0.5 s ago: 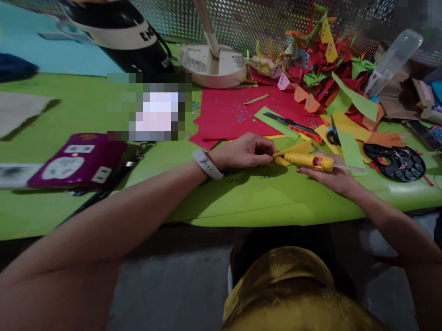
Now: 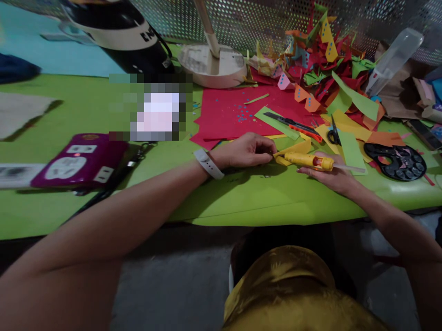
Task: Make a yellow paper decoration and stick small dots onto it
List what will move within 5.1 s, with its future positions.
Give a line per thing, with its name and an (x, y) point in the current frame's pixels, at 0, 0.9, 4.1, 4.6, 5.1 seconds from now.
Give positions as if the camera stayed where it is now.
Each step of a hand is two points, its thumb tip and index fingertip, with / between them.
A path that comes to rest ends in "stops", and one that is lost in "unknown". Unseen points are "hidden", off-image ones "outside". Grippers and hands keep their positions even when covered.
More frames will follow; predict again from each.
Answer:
yellow hot glue gun: (311, 161) (334, 152) (376, 166) stops
thin green paper strip: (256, 98) (256, 98) hidden (268, 95) (273, 119)
right hand: (298, 171)/(310, 170) (322, 160)/(332, 156) (334, 141)/(338, 143) (333, 141)/(333, 135) (332, 141)/(335, 138)

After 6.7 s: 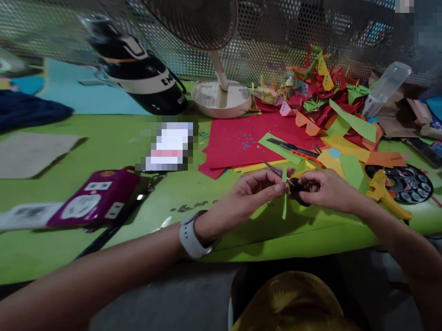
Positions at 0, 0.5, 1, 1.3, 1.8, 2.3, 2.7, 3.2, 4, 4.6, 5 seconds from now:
thin green paper strip: (285, 191) (250, 160) (254, 147) (262, 151) (261, 151) (263, 154) (256, 160) (248, 151) stops
black-handled scissors: (293, 185) (278, 152) (285, 147) (287, 137) (282, 139) (280, 140) (270, 146) (273, 158) (276, 175) (276, 172) (277, 170)
left hand: (287, 184)/(280, 188) (253, 156)/(255, 155) (246, 151)/(248, 153) (251, 155)/(252, 155) (249, 156)/(252, 155) (251, 159)/(254, 157) (255, 162)/(260, 157) (248, 153)/(249, 161) (244, 151)/(249, 158) stops
right hand: (298, 194)/(301, 191) (270, 165)/(281, 166) (277, 157)/(287, 159) (270, 148)/(288, 144) (269, 148)/(287, 140) (271, 151)/(285, 142) (266, 158)/(276, 150) (261, 168)/(280, 164) (272, 186)/(287, 182) (266, 185)/(286, 181) (267, 181)/(287, 180)

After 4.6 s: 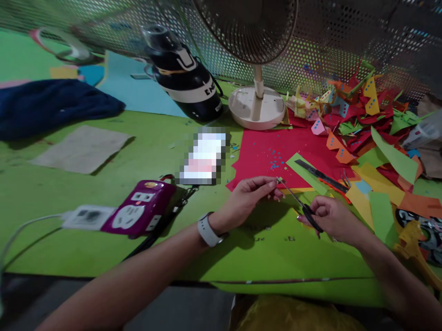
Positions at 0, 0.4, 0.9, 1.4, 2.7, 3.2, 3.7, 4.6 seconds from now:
left hand: (279, 183)/(280, 188) (278, 182)/(279, 184) (277, 182)/(278, 182) (278, 182)/(280, 182) (275, 180)/(281, 172) (275, 180)/(276, 163) (277, 184)/(279, 165) (276, 182)/(281, 170)

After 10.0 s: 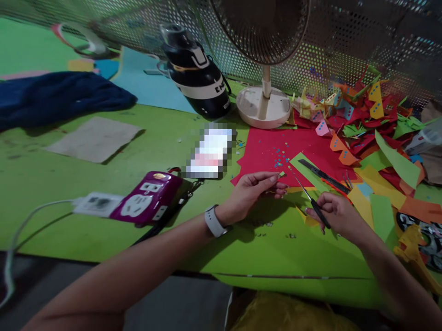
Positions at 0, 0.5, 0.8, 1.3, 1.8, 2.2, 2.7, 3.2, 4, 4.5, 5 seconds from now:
thin green paper strip: (282, 174) (283, 175) (283, 176) (283, 176) (283, 176) (282, 177) (283, 178) (286, 180) (318, 170) (335, 165) (335, 165)
black-handled scissors: (313, 203) (309, 208) (308, 208) (308, 208) (307, 207) (307, 207) (349, 190) (373, 199) (387, 199) (378, 203) (378, 203)
left hand: (280, 177)/(282, 178) (280, 179)/(282, 178) (281, 179)/(283, 179) (281, 180)/(283, 181) (281, 180)/(282, 181) (282, 180)/(282, 181) (283, 179)/(281, 179) (288, 182)/(282, 180) (336, 167)/(341, 161) (320, 178)/(321, 175) (320, 181)/(321, 175)
right hand: (300, 215)/(315, 214) (298, 221)/(315, 216) (297, 222)/(313, 217) (296, 222)/(313, 217) (296, 222)/(314, 217) (295, 220)/(314, 215) (336, 196)/(337, 197) (357, 196)/(363, 200) (382, 198)/(384, 197) (376, 199)/(377, 201) (351, 171)/(349, 174)

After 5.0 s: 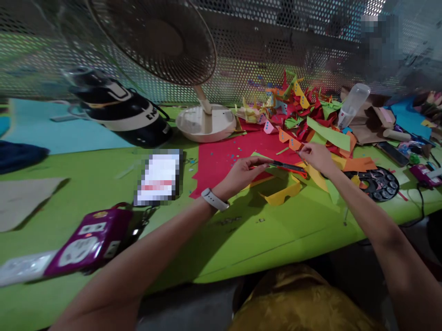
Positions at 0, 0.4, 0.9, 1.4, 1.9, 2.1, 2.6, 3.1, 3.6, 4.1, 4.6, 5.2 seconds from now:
yellow folded paper decoration: (282, 194) (282, 194) (282, 194) (282, 194) (282, 194) (282, 194) (282, 194) (279, 197) (276, 194) (267, 191) (262, 192) (261, 193)
metal tweezers: (285, 165) (293, 158) (288, 166) (302, 172) (302, 174) (292, 181) (310, 187) (301, 190) (300, 182) (299, 162) (292, 161) (269, 162)
left hand: (271, 166)/(273, 163) (285, 154)/(281, 149) (265, 149)/(261, 154) (277, 164)/(275, 167) (254, 177)/(260, 195) (267, 187)/(272, 198) (254, 190)/(245, 209) (254, 204)/(249, 206) (268, 202)/(268, 200) (256, 199)/(253, 201) (250, 198)/(245, 201) (246, 196)/(243, 199)
right hand: (299, 152)/(300, 155) (289, 150)/(286, 155) (312, 171)/(296, 163) (302, 171)/(290, 168) (321, 166)/(306, 174) (306, 172)/(294, 180) (325, 176)/(312, 185) (283, 195)/(277, 187) (281, 186)/(276, 178) (279, 157)/(278, 158) (272, 161)/(271, 157) (252, 166)/(253, 162)

